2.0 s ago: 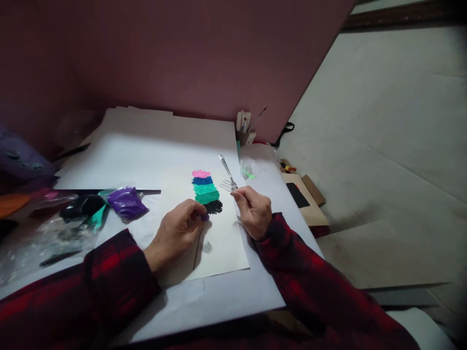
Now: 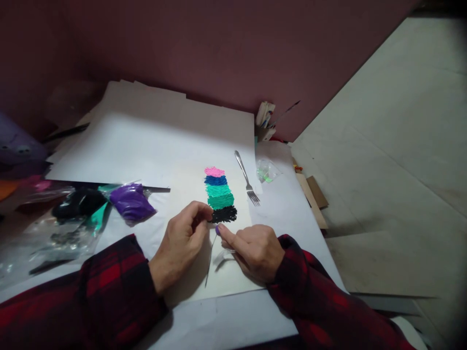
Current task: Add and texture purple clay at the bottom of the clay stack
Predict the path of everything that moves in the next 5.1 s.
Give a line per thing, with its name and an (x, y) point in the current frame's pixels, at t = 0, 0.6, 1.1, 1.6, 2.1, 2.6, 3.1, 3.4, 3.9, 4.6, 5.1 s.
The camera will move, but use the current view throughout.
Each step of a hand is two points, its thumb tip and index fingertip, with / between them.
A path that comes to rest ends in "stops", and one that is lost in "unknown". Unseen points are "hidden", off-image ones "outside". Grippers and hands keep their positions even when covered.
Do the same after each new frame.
clear plastic fork: (229, 253) (227, 254) (225, 256) (226, 257) (227, 254) (234, 250) (233, 248) (229, 249) (253, 215) (266, 236) (265, 219)
cream paper sheet with multicolored clay stack: (215, 227) (215, 227) (215, 227) (215, 227) (215, 227) (215, 227) (215, 227) (215, 227) (215, 227) (207, 223) (206, 222)
left hand: (205, 221)/(211, 219) (207, 222)/(212, 219) (206, 222)/(213, 220) (204, 222)/(212, 219) (213, 232)/(219, 237) (211, 232)/(215, 239) (209, 229)/(218, 229) (205, 227)/(217, 229) (211, 230)/(222, 226) (239, 288)/(235, 272) (242, 284)/(238, 268)
right hand: (228, 243)/(220, 227) (225, 244)/(219, 229) (223, 247)/(219, 230) (228, 245)/(220, 230) (230, 244)/(219, 230) (232, 244)/(218, 229) (229, 246)/(220, 233) (229, 245)/(219, 233) (247, 221)/(241, 208) (261, 261)/(258, 206) (252, 217)/(235, 218)

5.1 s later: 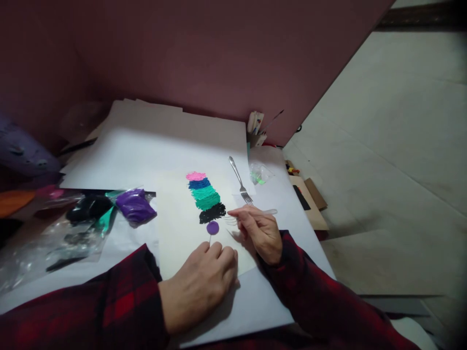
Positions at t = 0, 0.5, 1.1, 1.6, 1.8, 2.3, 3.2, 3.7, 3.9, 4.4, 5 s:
clear plastic fork: (254, 214) (254, 215) (245, 214) (245, 212) (248, 216) (246, 216) (242, 219) (240, 219) (239, 219) (238, 219) (234, 225)
left hand: (237, 276)/(233, 263) (237, 274)/(235, 266) (238, 274)/(234, 272) (238, 277)/(233, 273) (238, 277)/(233, 274) (239, 275)/(233, 270) (238, 275)/(233, 269) (236, 274)/(234, 265) (233, 270)/(234, 262) (229, 268)/(233, 261) (230, 268)/(232, 262)
right hand: (242, 213)/(228, 215) (230, 218)/(234, 221) (223, 219)/(225, 220) (226, 221)/(228, 221) (224, 223)/(226, 224) (226, 221)/(231, 222) (223, 224)/(227, 224) (222, 223)/(225, 225) (221, 222)/(224, 224) (221, 223)/(223, 226) (222, 222)/(221, 227)

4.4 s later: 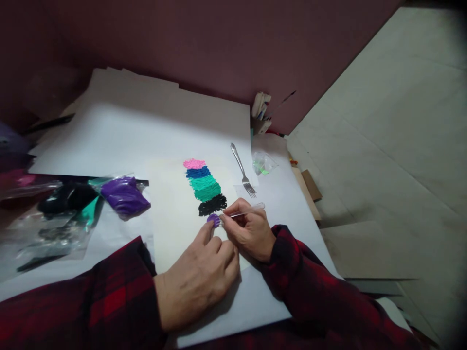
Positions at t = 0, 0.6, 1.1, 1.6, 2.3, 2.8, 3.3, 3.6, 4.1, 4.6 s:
clear plastic fork: (242, 213) (237, 219) (240, 214) (244, 211) (254, 204) (246, 209) (245, 208) (247, 207) (250, 205) (257, 201)
left hand: (231, 264)/(235, 256) (231, 264)/(233, 258) (233, 263)/(232, 260) (238, 266)/(235, 257) stops
right hand: (222, 216)/(225, 220) (224, 216)/(223, 221) (230, 212)/(227, 217) (233, 211)/(232, 216) (236, 207)/(238, 209) (230, 213)/(231, 217) (232, 210)/(233, 214) (235, 209)/(234, 213) (238, 208)/(238, 211) (242, 205)/(243, 206)

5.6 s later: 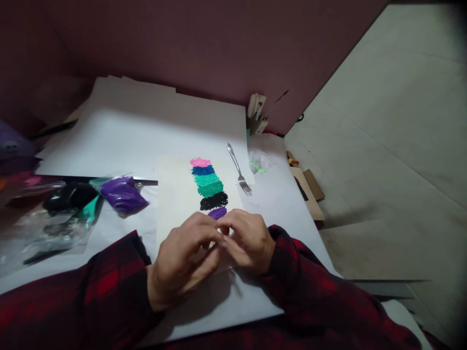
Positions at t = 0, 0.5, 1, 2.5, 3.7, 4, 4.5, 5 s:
clear plastic fork: (224, 243) (176, 200) (190, 208) (196, 210) (197, 210) (201, 212) (200, 214) (198, 218)
left hand: (214, 241)/(225, 241) (194, 202)/(197, 209) (206, 212)/(206, 215) (199, 212)/(204, 217) (205, 211)/(210, 214) (205, 213)/(209, 217) (204, 213)/(207, 221) (201, 214)/(204, 224)
right hand: (222, 236)/(216, 232) (210, 248)/(217, 249) (209, 253)/(213, 251) (219, 229)/(212, 221) (220, 230)/(216, 231) (220, 229)/(216, 229) (220, 227)/(215, 223) (220, 228)/(216, 228)

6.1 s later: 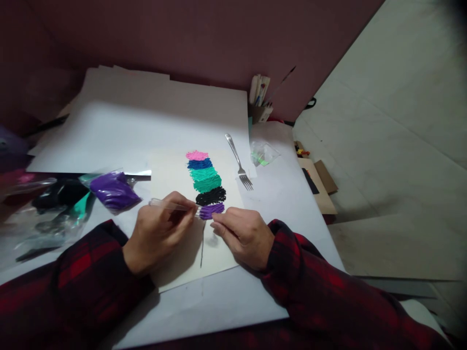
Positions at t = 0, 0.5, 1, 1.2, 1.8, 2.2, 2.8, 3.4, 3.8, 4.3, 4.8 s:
clear plastic fork: (175, 207) (186, 210) (188, 211) (188, 210) (184, 207) (182, 204) (166, 199) (180, 206) (180, 205) (180, 203) (178, 201)
left hand: (192, 209)/(193, 208) (199, 214)/(203, 213) (198, 211)/(202, 214) (196, 211)/(200, 215) (191, 208)/(193, 215) (188, 207)/(191, 213) (185, 203)/(184, 203) (191, 211)/(195, 211) (189, 209)/(193, 213) (187, 206)/(190, 212) (186, 204)/(188, 210)

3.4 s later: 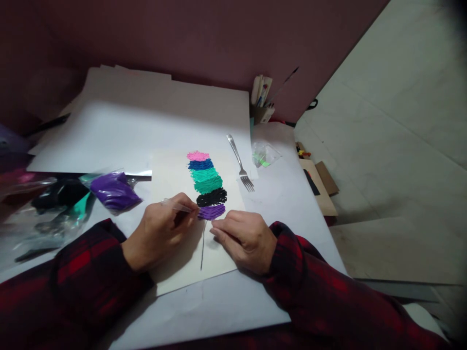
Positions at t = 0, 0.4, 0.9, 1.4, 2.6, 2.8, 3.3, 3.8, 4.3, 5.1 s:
clear plastic fork: (181, 207) (181, 207) (181, 204) (179, 202) (186, 257) (200, 264) (243, 201) (229, 189) stops
cream paper sheet with multicolored clay stack: (203, 213) (203, 213) (203, 213) (203, 213) (203, 213) (203, 213) (197, 213) (190, 214) stops
left hand: (192, 212)/(196, 213) (190, 210)/(194, 214) (188, 208)/(191, 213) (187, 206)/(189, 211) (200, 241)/(209, 254) (202, 250)/(214, 263) (221, 276)/(214, 266) (223, 264)/(219, 256) (215, 259)/(220, 256) (214, 258)/(220, 256)
right hand: (215, 231)/(210, 229) (215, 231)/(208, 224) (215, 231)/(209, 224) (216, 231)/(210, 227) (218, 242)/(209, 235) (216, 247)/(210, 248) (232, 209)/(241, 207) (216, 202)/(216, 200) stops

